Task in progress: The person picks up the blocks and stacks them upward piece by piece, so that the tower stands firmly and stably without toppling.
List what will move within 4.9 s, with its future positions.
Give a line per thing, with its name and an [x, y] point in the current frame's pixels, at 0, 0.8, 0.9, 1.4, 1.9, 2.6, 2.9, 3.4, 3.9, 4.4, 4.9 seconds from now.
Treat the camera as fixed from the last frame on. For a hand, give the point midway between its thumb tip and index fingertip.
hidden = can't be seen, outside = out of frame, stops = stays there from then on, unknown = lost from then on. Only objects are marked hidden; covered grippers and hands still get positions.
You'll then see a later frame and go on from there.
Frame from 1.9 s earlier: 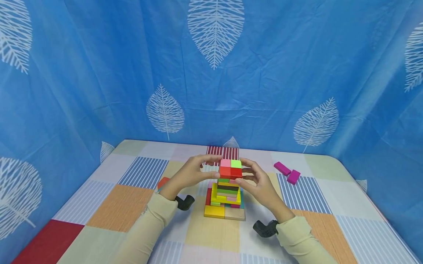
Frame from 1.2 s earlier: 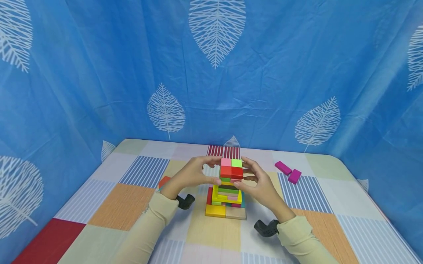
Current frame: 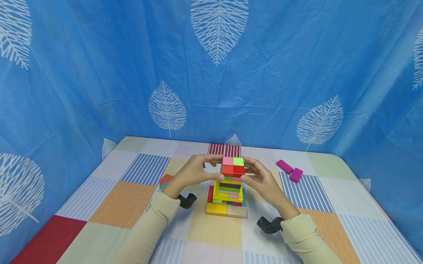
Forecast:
magenta rectangular block: [296, 175] [296, 175] [296, 175] [296, 175] [296, 175] [292, 193] [284, 186] [267, 160] [245, 158] [235, 159] [233, 159]
right hand: [244, 168] [241, 169] [242, 169] [275, 162] [303, 171] [299, 192] [292, 189] [276, 164] [255, 161] [246, 160] [244, 161]

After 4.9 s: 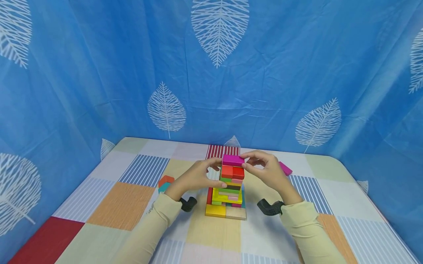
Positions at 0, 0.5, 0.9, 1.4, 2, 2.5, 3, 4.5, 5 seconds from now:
magenta rectangular block: [286, 169] [286, 169] [286, 169] [285, 169] [283, 170] [276, 162] [261, 156] [234, 166] [233, 166]
left hand: [227, 174] [228, 174] [227, 174] [227, 175] [227, 175] [227, 174] [227, 173] [226, 164] [226, 164]
right hand: [244, 163] [251, 158] [285, 155] [295, 169] [290, 174] [283, 166] [272, 160] [244, 167] [243, 167]

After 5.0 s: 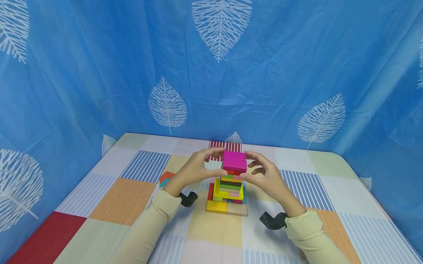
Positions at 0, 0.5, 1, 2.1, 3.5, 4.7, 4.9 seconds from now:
left hand: [227, 161] [227, 162] [226, 162] [225, 161] [226, 160] [172, 175] [171, 174]

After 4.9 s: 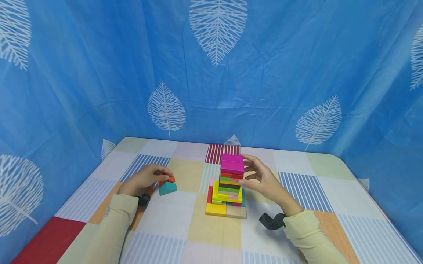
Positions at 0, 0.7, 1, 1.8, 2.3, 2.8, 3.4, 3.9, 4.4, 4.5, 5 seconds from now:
orange triangular block: [170, 179] [176, 164] [197, 151] [233, 154] stops
teal triangular block: [168, 188] [168, 188] [168, 188] [168, 188] [168, 188] [168, 188] [168, 188] [168, 188] [171, 188] [172, 187] [187, 167]
left hand: [171, 177] [178, 162] [196, 150] [235, 152] [238, 153] [237, 153] [207, 160] [175, 183] [169, 192] [170, 191] [186, 167]

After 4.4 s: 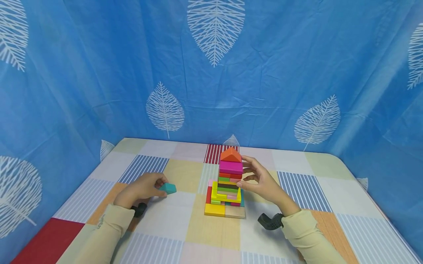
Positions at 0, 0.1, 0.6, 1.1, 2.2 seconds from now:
teal triangular block: [169, 188] [170, 188] [184, 167] [211, 158] [231, 164]
left hand: [168, 192] [169, 191] [185, 167] [211, 158] [230, 164]

